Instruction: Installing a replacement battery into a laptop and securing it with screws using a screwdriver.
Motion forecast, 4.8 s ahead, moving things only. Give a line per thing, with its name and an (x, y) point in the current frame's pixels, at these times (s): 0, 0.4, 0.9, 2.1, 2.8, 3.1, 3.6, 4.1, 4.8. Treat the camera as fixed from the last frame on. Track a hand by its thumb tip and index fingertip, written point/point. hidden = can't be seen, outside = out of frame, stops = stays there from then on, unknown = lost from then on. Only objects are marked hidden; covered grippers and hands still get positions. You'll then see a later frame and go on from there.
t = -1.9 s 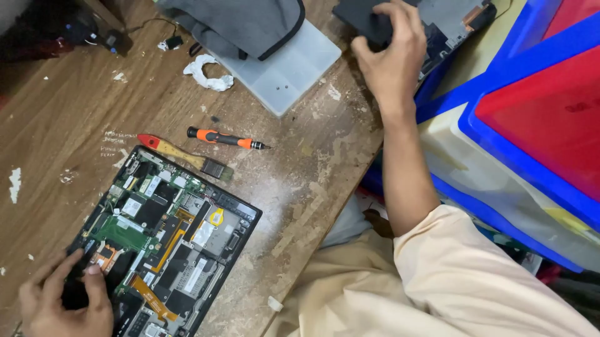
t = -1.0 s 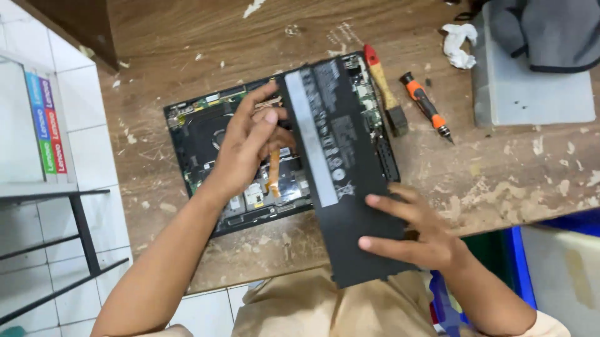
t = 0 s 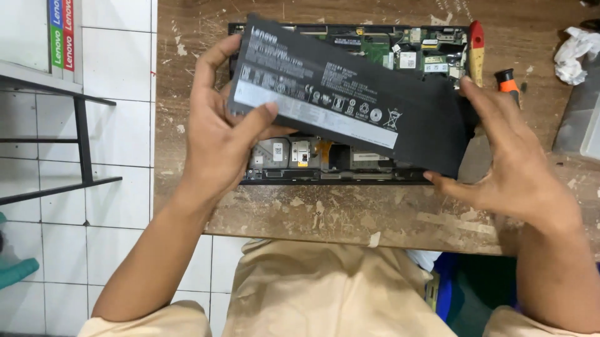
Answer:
black Lenovo laptop battery: (352, 98) (341, 135) (345, 144) (341, 95) (334, 110) (367, 136) (354, 140) stops
left hand: (280, 111)/(241, 45) (278, 179)/(234, 96) (275, 190)/(245, 116) (345, 155)/(312, 139) (418, 223)/(404, 194) (292, 210)/(295, 212) (231, 174)/(228, 150) (237, 176)/(230, 146) (235, 178)/(229, 145)
right hand: (432, 181)/(464, 80) (435, 183)/(421, 94) (437, 188)/(423, 102) (398, 100)/(416, 53) (390, 184)/(379, 78) (425, 184)/(401, 107) (417, 179)/(387, 111) (411, 177)/(382, 111) (412, 180)/(386, 122)

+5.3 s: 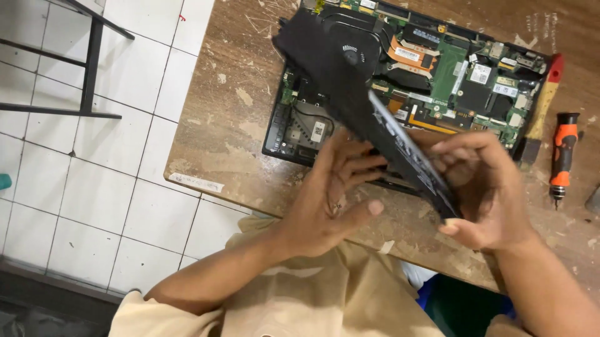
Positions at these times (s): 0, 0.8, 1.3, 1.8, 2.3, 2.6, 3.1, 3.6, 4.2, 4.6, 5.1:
black Lenovo laptop battery: (370, 117) (369, 127) (403, 146) (388, 138) (387, 136) (387, 134) (384, 132) (395, 131) (404, 134) (444, 153) (424, 149)
left hand: (376, 203)/(354, 127) (334, 130)/(323, 103) (285, 155)/(278, 116) (256, 148)/(264, 121) (267, 148)/(273, 126) (271, 146)/(276, 126) (276, 145)/(279, 124) (292, 150)/(287, 126) (301, 154)/(292, 160) (306, 149)/(329, 171) (413, 237)/(407, 186)
right hand: (443, 221)/(441, 157) (424, 212)/(447, 117) (464, 194)/(473, 114) (444, 190)/(454, 114) (444, 189)/(451, 114) (444, 186)/(455, 115) (442, 177)/(450, 114) (461, 133)/(465, 113) (521, 126)/(512, 117) (553, 116)/(545, 124) (494, 120)/(491, 115)

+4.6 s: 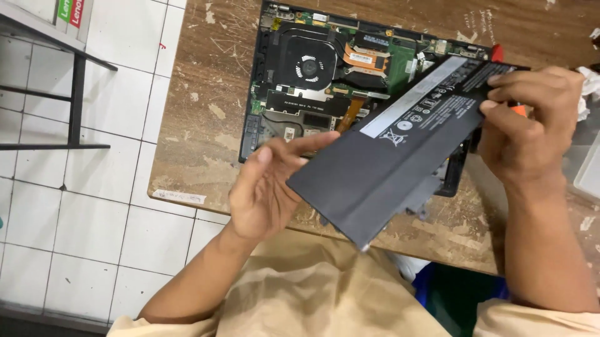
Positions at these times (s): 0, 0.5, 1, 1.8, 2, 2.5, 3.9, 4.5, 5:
black Lenovo laptop battery: (408, 145) (388, 142) (350, 122) (356, 137) (356, 135) (340, 129) (372, 136) stops
left hand: (275, 152)/(298, 170) (386, 224)/(378, 179) (402, 189)/(390, 184) (269, 202)/(252, 216) (259, 162)/(241, 122) (270, 162)/(253, 113) (296, 169)/(297, 95) (296, 168)/(298, 101) (304, 163)/(298, 108)
right hand: (495, 101)/(489, 108) (447, 110)/(444, 106) (406, 197)/(408, 115) (421, 182)/(402, 111) (419, 181)/(401, 110) (416, 180)/(395, 112) (434, 137)/(430, 96) (444, 150)/(445, 101) (447, 155)/(455, 108)

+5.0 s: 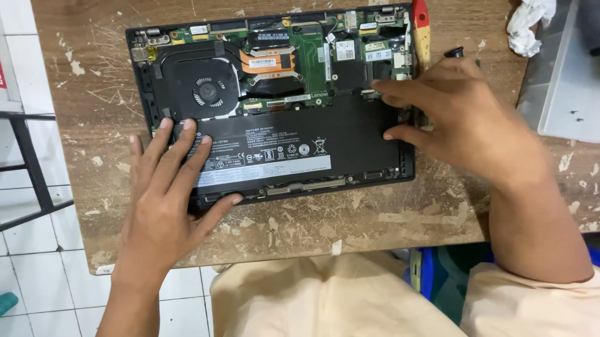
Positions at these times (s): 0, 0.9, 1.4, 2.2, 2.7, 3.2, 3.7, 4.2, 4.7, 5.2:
orange and black screwdriver: (456, 54) hidden hidden (489, 81) outside outside (462, 200) (467, 205) (471, 207) (473, 205)
left hand: (237, 196)/(207, 141) (320, 198)/(293, 118) (344, 198)/(329, 110) (359, 196)/(364, 108) (356, 197)/(366, 110) (377, 189)/(383, 136) (378, 193)/(382, 177) (364, 189)/(380, 177) (358, 185)/(381, 175) (361, 181)/(381, 174)
right hand: (392, 137)/(382, 87) (408, 87)/(421, 84) (428, 81)/(441, 68) (494, 94)/(510, 92) outside (593, 168)/outside (453, 201)/(472, 188) stops

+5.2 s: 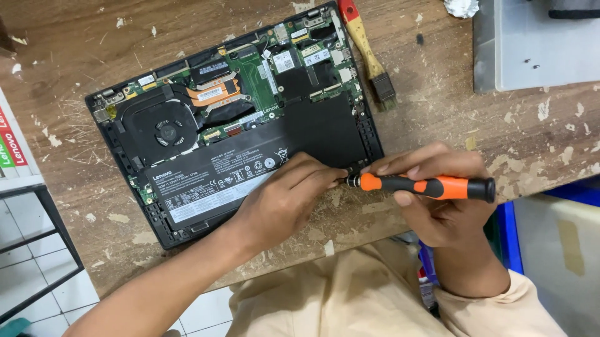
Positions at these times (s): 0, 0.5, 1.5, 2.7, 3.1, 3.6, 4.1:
orange and black screwdriver: (422, 185) (419, 186) (399, 104) (387, 99) (377, 100) (391, 104) (381, 104)
left hand: (326, 182)/(341, 172) (322, 181)/(341, 173) (346, 192)/(341, 137) (408, 117)/(450, 85) (415, 110)/(425, 82) (418, 120)/(426, 72) (346, 66)/(361, 58)
right hand: (400, 190)/(417, 174) (393, 193)/(412, 176) (391, 118)/(425, 77) (376, 125)/(406, 100) (373, 124)/(390, 96) (378, 123)/(401, 97) (359, 128)/(390, 91)

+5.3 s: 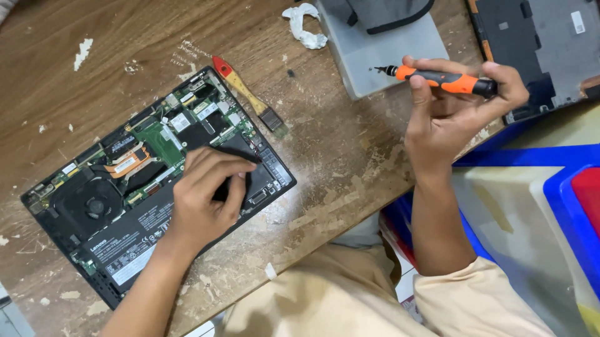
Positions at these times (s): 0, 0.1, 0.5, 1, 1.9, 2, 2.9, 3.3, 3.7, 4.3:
orange and black screwdriver: (439, 80) (430, 76) (328, 133) (163, 249) outside outside (60, 294) (76, 295) (3, 308) outside
tiny black screw: (379, 71) (369, 70) (288, 152) (202, 239) hidden hidden hidden hidden hidden (136, 245)
left hand: (240, 169)/(252, 170) (240, 181)/(251, 183) (235, 215)/(220, 194) (143, 291)/(141, 285) (130, 315)/(121, 315) (123, 317)/(116, 317) (108, 303)/(90, 294) (110, 303)/(88, 292) (90, 307)/(82, 295) (57, 304)/(55, 302)
right hand: (421, 73)/(478, 73) (416, 70)/(471, 68) (317, 137)/(367, 101) (157, 249)/(158, 221) outside outside (83, 294)/(24, 298) (96, 295)/(44, 298) (29, 308)/outside (28, 262)/outside

